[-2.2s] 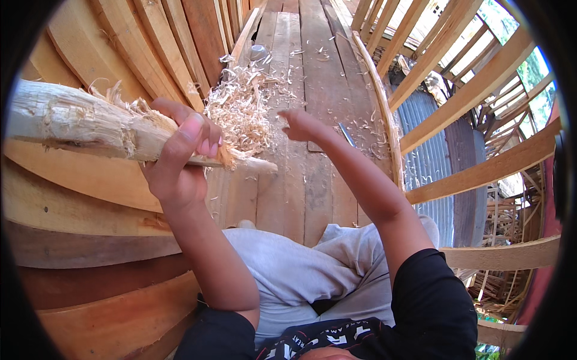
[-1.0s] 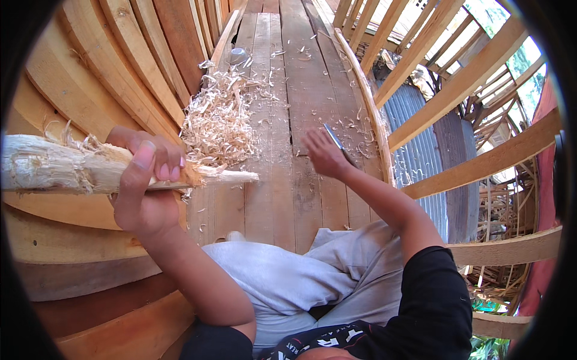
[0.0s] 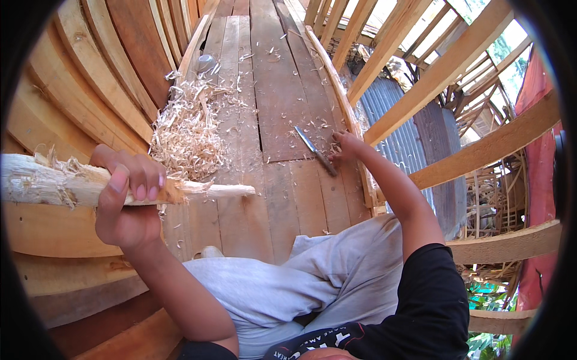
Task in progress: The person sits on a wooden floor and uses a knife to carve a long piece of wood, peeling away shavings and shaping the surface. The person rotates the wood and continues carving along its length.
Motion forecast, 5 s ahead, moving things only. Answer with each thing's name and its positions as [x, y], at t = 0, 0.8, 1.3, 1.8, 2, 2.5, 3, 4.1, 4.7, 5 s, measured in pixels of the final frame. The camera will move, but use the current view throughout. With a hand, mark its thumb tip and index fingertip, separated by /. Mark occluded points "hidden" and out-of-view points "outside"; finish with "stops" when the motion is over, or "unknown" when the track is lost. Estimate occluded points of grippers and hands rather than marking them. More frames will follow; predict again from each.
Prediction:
long carved wooden stick: [88, 184] [88, 183] [91, 177] [89, 179] [89, 179] [91, 178] [90, 170] [104, 183] [140, 185] [159, 181]
knife with dark handle: [316, 152] [316, 152] [316, 152] [316, 152] [316, 152] [316, 152] [316, 152] [337, 155] [300, 157] [302, 156]
left hand: [114, 175]/[119, 176] [117, 173]/[120, 174] [120, 169]/[123, 170] [116, 171]/[119, 170] [117, 171]/[121, 170] [117, 170]/[119, 168] [121, 165]/[121, 165] [155, 162]/[154, 159] [206, 164]/[194, 156] [227, 167]/[203, 144]
right hand: [335, 155]/[333, 135] [301, 65]/[298, 65] [324, 123]/[326, 123] [287, 135]/[292, 119] [293, 128]/[293, 114] [291, 124]/[291, 125] [291, 93]/[290, 90] [328, 151]/[328, 151] [283, 158]/[282, 157] [281, 159]/[282, 168]

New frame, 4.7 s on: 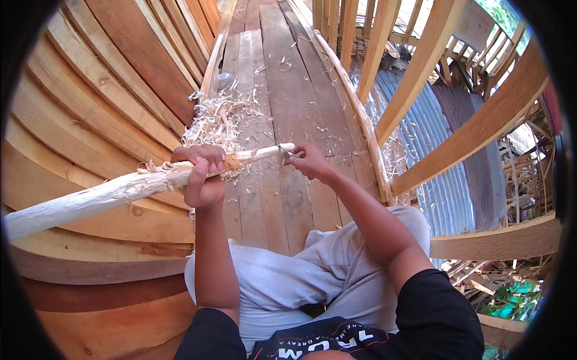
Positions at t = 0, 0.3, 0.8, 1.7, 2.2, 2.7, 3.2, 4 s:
long carved wooden stick: [158, 180] [168, 176] [163, 160] [163, 168] [157, 166] [166, 170] [155, 167] [162, 159]
knife with dark handle: [288, 155] [294, 154] [290, 151] [283, 150] [286, 149] [282, 147] [279, 147] [287, 145]
left hand: [202, 164]/[195, 160] [213, 165]/[198, 150] [195, 142]/[192, 140] [193, 151]/[193, 156] [187, 148]/[190, 154] [209, 149]/[207, 152] [186, 147]/[189, 152] [195, 142]/[195, 149]

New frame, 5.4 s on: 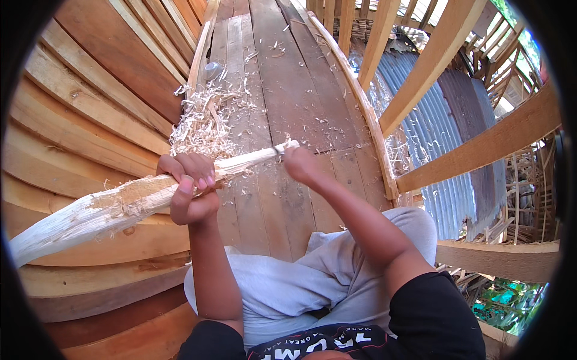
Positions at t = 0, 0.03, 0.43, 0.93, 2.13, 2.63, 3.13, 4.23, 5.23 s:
long carved wooden stick: [144, 196] [145, 194] [140, 196] [140, 197] [149, 189] [147, 192] [140, 194] [126, 204] [131, 224]
knife with dark handle: [279, 154] [290, 151] [285, 153] [266, 162] [309, 152] [279, 150] [294, 139] [305, 132] [320, 128]
left hand: [187, 180]/[182, 179] [188, 180]/[183, 178] [187, 185]/[181, 180] [184, 186]/[178, 183] [194, 183]/[185, 178] [187, 186]/[180, 181] [170, 177]/[170, 180] [147, 192]/[150, 194] [116, 231]/[123, 227]
right hand: [289, 150]/[293, 164] [297, 148]/[300, 161] [295, 150]/[298, 162] [279, 156]/[284, 167] [315, 152]/[318, 158] [294, 153]/[296, 161] [292, 133]/[300, 151] [311, 127]/[321, 148] [327, 126]/[344, 143]

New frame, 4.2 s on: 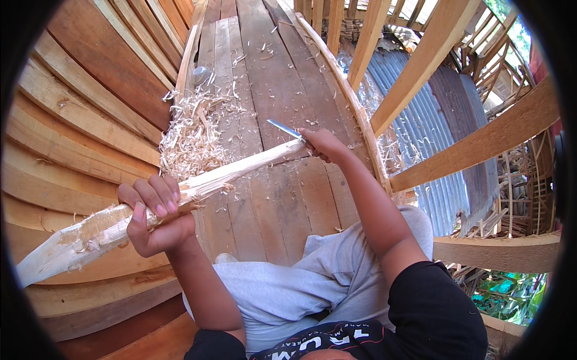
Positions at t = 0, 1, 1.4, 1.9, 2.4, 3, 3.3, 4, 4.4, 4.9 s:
long carved wooden stick: [117, 223] [125, 245] [126, 247] [127, 244] [126, 246] [128, 248] [128, 251] [124, 249] [121, 247] [121, 244]
knife with dark handle: [296, 135] [311, 130] [353, 95] [302, 120] [294, 122] [284, 131] [272, 128] [311, 120] [294, 132] [302, 113]
left hand: [138, 209]/[142, 210] [110, 253]/[116, 248] [112, 250]/[118, 247] [119, 252]/[124, 247] [126, 247]/[129, 241] [127, 246]/[130, 240] [136, 244]/[136, 240] [117, 249]/[121, 245] [108, 252]/[113, 248] [113, 246]/[119, 242]
right hand: [302, 130]/[313, 150] [318, 128]/[336, 144] [349, 102]/[346, 109] [311, 131]/[310, 139] [305, 131]/[304, 139] [278, 136]/[295, 153] [273, 137]/[290, 157] [304, 109]/[319, 131] [303, 131]/[330, 143] [309, 118]/[311, 131]

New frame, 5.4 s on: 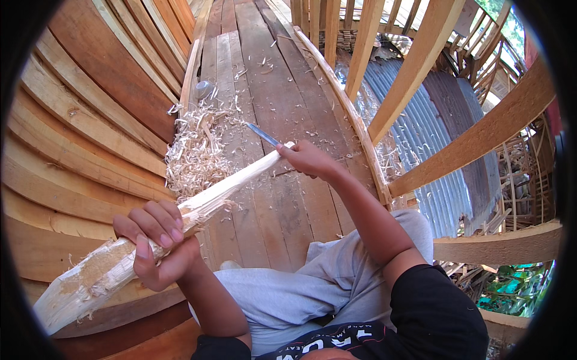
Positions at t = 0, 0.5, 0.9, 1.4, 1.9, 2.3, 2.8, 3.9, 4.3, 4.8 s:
long carved wooden stick: [135, 247] [127, 246] [124, 212] [130, 179] [117, 210] [129, 223] [129, 218] [137, 205] [130, 208] [195, 220]
knife with dark handle: [275, 143] [286, 146] [341, 104] [270, 151] [268, 180] [264, 184] [264, 179] [293, 182] [268, 178] [313, 139]
left hand: [141, 243]/[142, 238] [131, 238]/[135, 237] [143, 187]/[151, 196] [164, 176]/[155, 151] [161, 182]/[163, 187] [183, 193]/[179, 196] [185, 191]/[179, 192] [220, 191]/[205, 183] [199, 191]/[186, 187] [234, 192]/[222, 187]
right hand: [279, 149]/[291, 166] [293, 150]/[312, 163] [337, 104]/[339, 106] [274, 155]/[278, 165] [275, 173]/[282, 189] [272, 184]/[279, 191] [272, 183]/[275, 184] [289, 182]/[291, 189] [276, 175]/[283, 195] [294, 144]/[281, 168]

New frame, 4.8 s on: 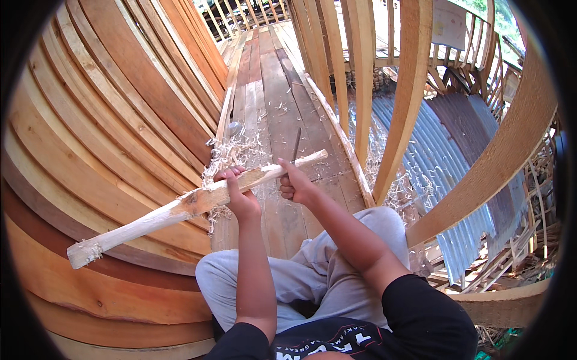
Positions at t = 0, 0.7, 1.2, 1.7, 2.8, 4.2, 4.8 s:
long carved wooden stick: [212, 195] [274, 217] [271, 186] [278, 164] [275, 174] [274, 177] [287, 176]
knife with dark handle: [295, 155] [319, 143] [306, 145] [294, 169] [288, 169] [280, 191] [298, 170]
left hand: [232, 173]/[227, 171] [203, 272]/[249, 268] [234, 256]/[263, 231] [257, 200]/[281, 191] [265, 197]/[273, 208] [276, 207]/[279, 212] [276, 212]/[285, 222]
right hand: [281, 158]/[274, 175] [308, 148]/[312, 162] [309, 144]/[309, 157] [287, 169]/[294, 184] [290, 166]/[298, 183] [290, 181]/[299, 190] [305, 167]/[314, 179]

